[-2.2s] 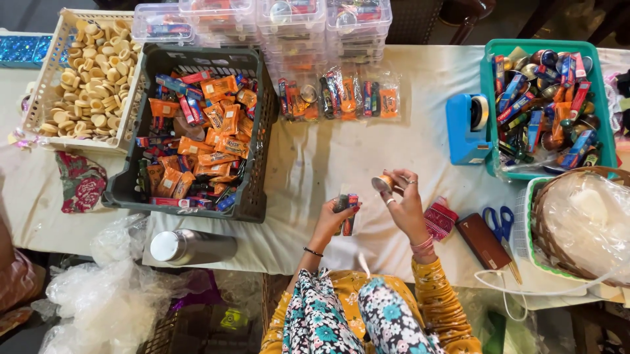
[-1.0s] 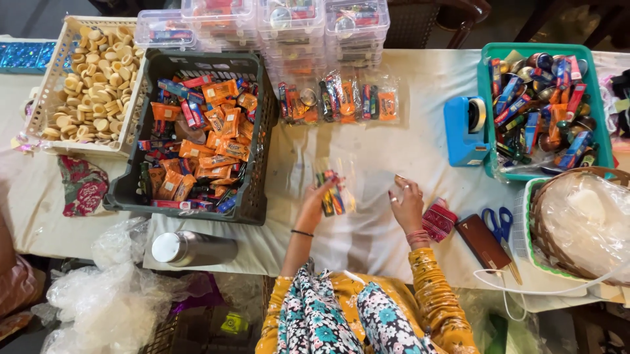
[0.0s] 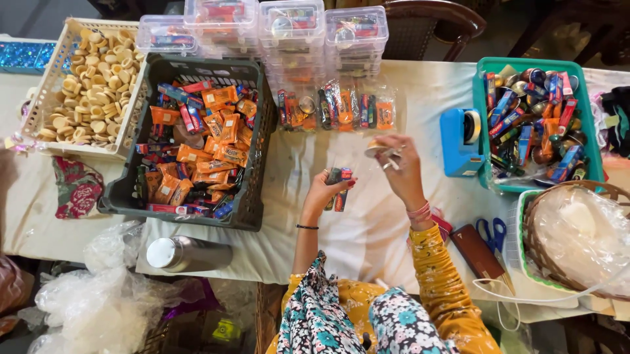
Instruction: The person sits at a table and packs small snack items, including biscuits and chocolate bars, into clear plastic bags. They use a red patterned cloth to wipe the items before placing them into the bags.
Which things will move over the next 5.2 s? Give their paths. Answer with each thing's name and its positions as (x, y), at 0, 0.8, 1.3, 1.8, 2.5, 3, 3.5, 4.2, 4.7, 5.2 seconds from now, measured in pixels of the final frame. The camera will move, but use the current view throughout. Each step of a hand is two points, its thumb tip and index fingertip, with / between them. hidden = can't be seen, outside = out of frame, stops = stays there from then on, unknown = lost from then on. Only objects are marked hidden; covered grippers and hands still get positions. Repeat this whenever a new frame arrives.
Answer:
clear plastic bag of small items: (341, 187) (344, 194) (344, 193) (345, 191) (360, 172) (389, 104) (380, 107) stops
small round metal tin: (376, 149) (363, 198) (358, 200) (357, 197) (371, 174) (395, 108) (386, 113) stops
left hand: (350, 182)/(349, 175) (349, 182)/(354, 180) (351, 184)/(354, 181) (351, 184)/(351, 182) (343, 172)/(346, 166) (332, 181)/(338, 182) (333, 180)/(339, 182) (335, 188)/(339, 191) (255, 116)/(257, 115) (242, 147)/(240, 147)
right hand: (383, 154)/(385, 137) (365, 192)/(365, 180) (364, 203)/(360, 197) (364, 201)/(362, 199) (381, 176)/(376, 167) (404, 106)/(404, 105) (415, 132)/(417, 130) (377, 170)/(378, 162) (382, 230)/(380, 226) (382, 222)/(379, 219)

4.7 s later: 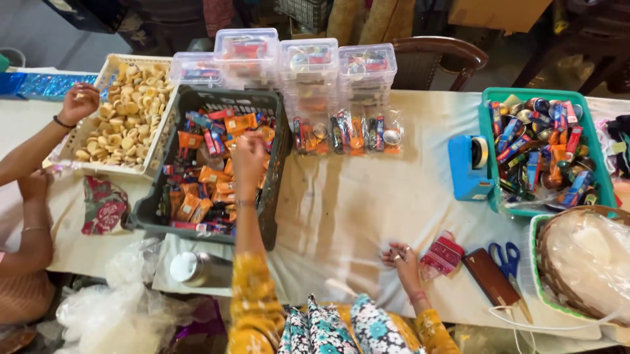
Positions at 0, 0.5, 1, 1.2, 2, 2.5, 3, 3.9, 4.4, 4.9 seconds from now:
red patterned cloth: (443, 255) (443, 255) (443, 255) (443, 255) (443, 255) (443, 255) (443, 255) (439, 247) (399, 200) (399, 200)
small blue and red box: hidden hidden hidden hidden hidden hidden hidden (346, 226) (372, 220) (370, 218)
small orange packet: hidden hidden hidden hidden hidden hidden hidden (335, 222) (367, 237) (367, 232)
left hand: (263, 142)/(264, 140) (252, 171)/(251, 171) (242, 156)/(225, 154) (229, 152)/(217, 147) (221, 158)/(217, 142) (223, 155)/(218, 145) (226, 159)/(223, 158) (339, 226)/(340, 218) (373, 248)/(360, 222) (372, 245)/(359, 223)
right hand: (393, 248)/(391, 243) (392, 239)/(389, 236) (393, 238)/(389, 235) (393, 238)/(390, 235) (391, 241)/(388, 238) (392, 242)/(389, 239) (392, 243)/(388, 240) (390, 245)/(387, 241) (389, 248)/(386, 246) (504, 173)/(515, 165)

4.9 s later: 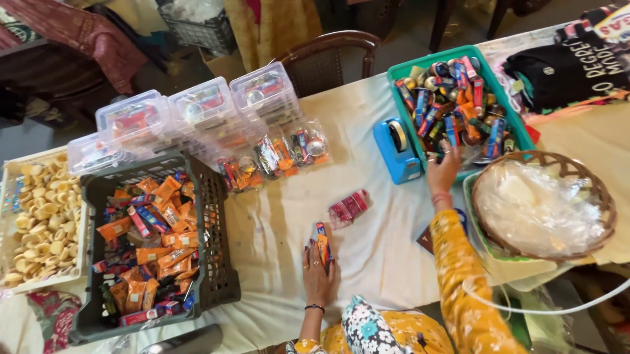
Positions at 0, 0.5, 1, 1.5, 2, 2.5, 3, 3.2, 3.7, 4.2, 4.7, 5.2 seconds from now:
red patterned cloth: (349, 207) (349, 207) (349, 207) (350, 208) (356, 221) (352, 237) (350, 249) (350, 253) (348, 259) (355, 234) (330, 239) (326, 247)
small dark green bottle: hidden hidden (327, 242) (331, 242) (331, 242) (324, 236) (343, 242) (344, 242) (325, 241) (322, 237) (336, 245) (337, 248)
small blue and red box: (322, 237) (320, 236) (314, 243) (315, 245) (277, 241) (285, 249) stops
small orange packet: (323, 251) (321, 247) (305, 253) (308, 258) (275, 254) (281, 260) stops
left hand: (332, 261)/(314, 244) (331, 259)/(312, 241) (327, 268)/(302, 253) (305, 257)/(282, 245) (316, 255)/(295, 233) (340, 250)/(325, 230) (342, 256)/(336, 253) (347, 261)/(334, 253) (324, 254)/(321, 259) (319, 253)/(324, 260) (344, 266)/(333, 264) (342, 269)/(330, 263)
right hand: (430, 156)/(437, 146) (430, 170)/(438, 161) (335, 271)/(332, 253) (341, 222)/(344, 203) (358, 233)/(358, 228) (360, 243)/(356, 242) (348, 246)/(343, 245) (342, 247)/(338, 246) (341, 249)/(335, 245) (365, 233)/(365, 227) (344, 241)/(344, 231) (335, 241)/(336, 243)

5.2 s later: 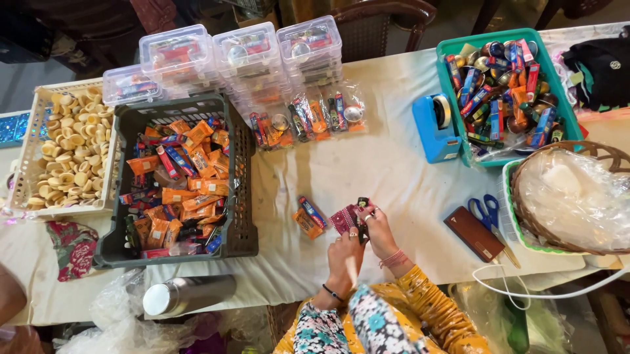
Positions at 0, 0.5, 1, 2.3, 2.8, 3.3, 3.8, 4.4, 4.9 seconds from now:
red patterned cloth: (348, 218) (356, 223) (349, 225) (384, 211) (381, 212) (383, 207) (385, 206) (367, 207) (389, 205)
small dark green bottle: (362, 218) (353, 216) (357, 212) (380, 233) (381, 226) (381, 227) (381, 230) (364, 217) (376, 226)
left hand: (365, 240)/(353, 232) (361, 236)/(346, 232) (360, 240)/(354, 235) (377, 246)/(372, 250) (376, 244)/(372, 253) (380, 244)/(373, 248) (374, 245)/(370, 250) (362, 231)/(362, 240) (353, 229)/(363, 248)
right hand: (360, 212)/(361, 214) (368, 219)/(356, 210) (364, 223)/(357, 215) (390, 200)/(378, 194) (388, 198)/(375, 192) (388, 196)/(374, 189) (390, 195)/(376, 191) (374, 201)/(365, 202) (397, 193)/(380, 192)

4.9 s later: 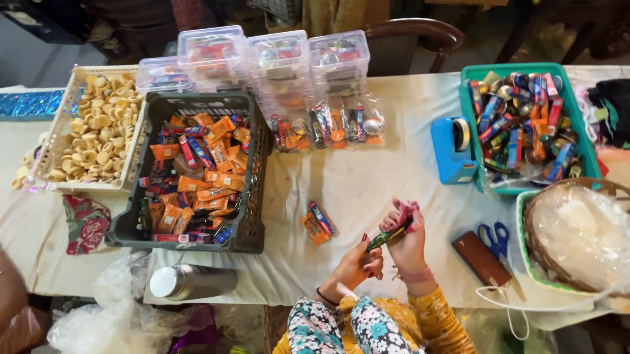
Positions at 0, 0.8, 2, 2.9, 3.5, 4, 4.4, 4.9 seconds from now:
red patterned cloth: (403, 216) (377, 234) (375, 192) (366, 197) (368, 196) (350, 183) (357, 182) (338, 188)
small dark green bottle: (387, 235) (364, 233) (375, 213) (359, 180) (388, 201) stops
small blue and red box: (321, 218) (321, 218) (321, 218) (321, 218) (346, 193) (351, 195) (355, 196) (339, 204)
left hand: (363, 236)/(372, 256) (362, 241)/(357, 225) (364, 223)/(369, 238) (348, 210)/(345, 227) (349, 210)/(339, 212) (354, 206)/(346, 201) (353, 204)/(348, 199) (336, 207)/(331, 195)
right hand: (412, 205)/(395, 202) (375, 227)/(370, 227) (387, 190)/(371, 195) (367, 198)/(366, 191) (377, 204)/(371, 201) (357, 192)/(352, 183) (365, 185)/(352, 190) (350, 195)/(342, 196)

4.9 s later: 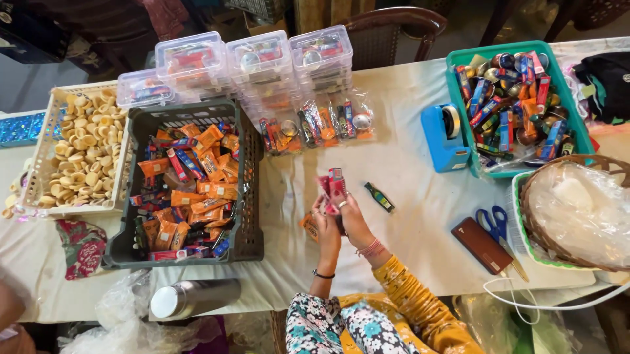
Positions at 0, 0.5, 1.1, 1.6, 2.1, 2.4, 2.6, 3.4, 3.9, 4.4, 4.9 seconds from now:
red patterned cloth: (333, 189) (346, 187) (351, 177) (337, 191) (377, 189) (376, 189) (346, 191) (349, 171) (344, 162) (343, 158) (323, 175)
small blue and red box: (334, 205) (340, 207) (346, 202) (345, 175) (367, 180) (363, 196) (364, 196) (371, 198) stops
small orange packet: (310, 227) (310, 227) (310, 227) (310, 227) (317, 230) (320, 216) (327, 186) (346, 179) (344, 174) (342, 174) (333, 173)
left hand: (331, 207)/(326, 196) (328, 204)/(336, 195) (333, 201)/(340, 191) (321, 192)/(317, 185) (324, 224)/(302, 221) (320, 207)/(316, 207) (319, 184)/(323, 178) (344, 188)/(343, 173) (342, 172)/(348, 159) (335, 176)/(338, 163) (323, 182)/(330, 170)
right hand: (344, 195)/(336, 196) (352, 188)/(343, 194) (359, 178)/(349, 183) (341, 198)/(340, 182) (376, 192)/(376, 181) (377, 196)/(377, 189) (355, 193)/(352, 185) (353, 181)/(355, 161) (352, 177)/(346, 151) (353, 178)/(347, 156) (332, 195)/(324, 175)

